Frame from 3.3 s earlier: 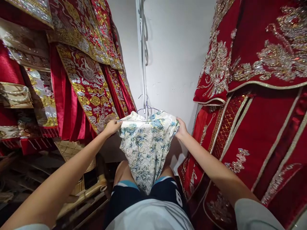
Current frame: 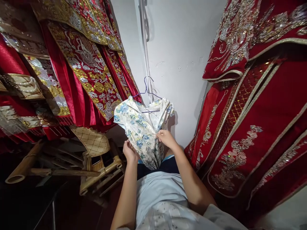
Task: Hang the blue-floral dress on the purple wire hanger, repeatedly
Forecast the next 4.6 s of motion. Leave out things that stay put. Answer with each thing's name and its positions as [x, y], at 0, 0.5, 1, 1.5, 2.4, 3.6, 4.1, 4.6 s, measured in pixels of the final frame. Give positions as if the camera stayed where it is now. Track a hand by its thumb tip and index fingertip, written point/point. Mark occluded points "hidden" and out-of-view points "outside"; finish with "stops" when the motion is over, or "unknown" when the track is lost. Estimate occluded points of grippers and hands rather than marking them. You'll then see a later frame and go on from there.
white dress with blue floral print: [145, 129] [153, 123] [153, 127] [154, 130] [155, 127] [154, 150] [161, 140] [160, 143]
left hand: [127, 139]/[133, 136] [155, 140]/[155, 141] [159, 144]/[163, 143] [150, 100]/[153, 96] [136, 129]/[136, 130] [160, 126]/[162, 128] [151, 107]/[158, 114] [149, 139]/[140, 143]
right hand: [158, 136]/[158, 138] [154, 137]/[156, 141] [154, 100]/[155, 102] [153, 98]/[153, 101] [160, 125]/[161, 128] [161, 118]/[155, 131] [158, 111]/[157, 119] [173, 136]/[171, 134]

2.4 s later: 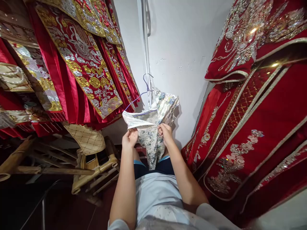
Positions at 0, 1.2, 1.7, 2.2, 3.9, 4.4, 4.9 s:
white dress with blue floral print: [153, 128] [151, 152] [159, 142] [158, 144] [151, 130] [152, 123] [151, 121]
left hand: [133, 128]/[133, 130] [158, 127]/[160, 129] [150, 107]/[157, 114] [146, 139]/[136, 143] [130, 100]/[133, 100] [133, 95]/[133, 96] [127, 104]/[128, 108]
right hand: [159, 126]/[160, 129] [159, 118]/[152, 132] [157, 111]/[155, 119] [171, 138]/[169, 136] [171, 103]/[171, 101] unknown

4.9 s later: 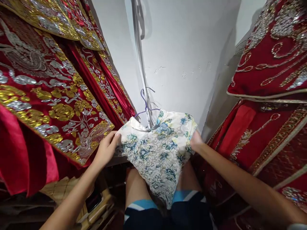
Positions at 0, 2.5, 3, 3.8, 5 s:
white dress with blue floral print: [157, 152] [150, 160] [147, 155] [150, 143] [154, 144]
right hand: [182, 122]/[173, 124] [172, 184]/[170, 189] [159, 170]/[162, 179] [157, 171]/[159, 178] [159, 126]/[155, 132]

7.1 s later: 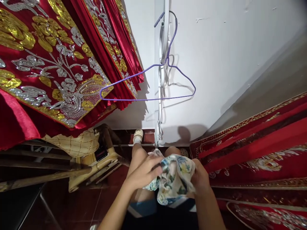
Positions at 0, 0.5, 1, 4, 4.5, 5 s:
white dress with blue floral print: [173, 178] [162, 151] [151, 123] [158, 156] [145, 129] [157, 131]
left hand: [167, 169]/[168, 170] [124, 141]/[128, 138] [113, 95]/[114, 98] unknown
right hand: [184, 163]/[183, 171] [197, 140]/[193, 129] [185, 102]/[193, 110] unknown

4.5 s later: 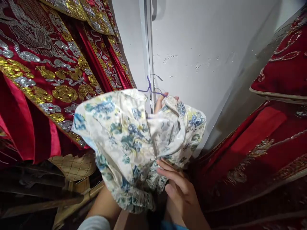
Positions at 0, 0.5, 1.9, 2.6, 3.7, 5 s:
white dress with blue floral print: [137, 147] [149, 150] [154, 141] [149, 140] [161, 142] [152, 174]
right hand: [164, 187]/[157, 171] [163, 167]/[163, 176] [155, 171]/[154, 183] [151, 111]/[149, 118] [160, 152]/[160, 163] [156, 157]/[154, 155]

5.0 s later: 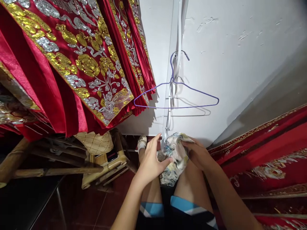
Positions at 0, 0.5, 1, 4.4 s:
white dress with blue floral print: [174, 158] [185, 156] [163, 138] [166, 126]
purple wire hanger: [174, 95] [174, 95] [174, 95] [192, 81]
left hand: [172, 160]/[164, 137] [151, 150]/[145, 157] [138, 118]/[138, 122] [145, 132]/[153, 131]
right hand: [179, 143]/[176, 141] [201, 128]/[204, 121] [187, 108]/[191, 113] [202, 113]/[214, 90]

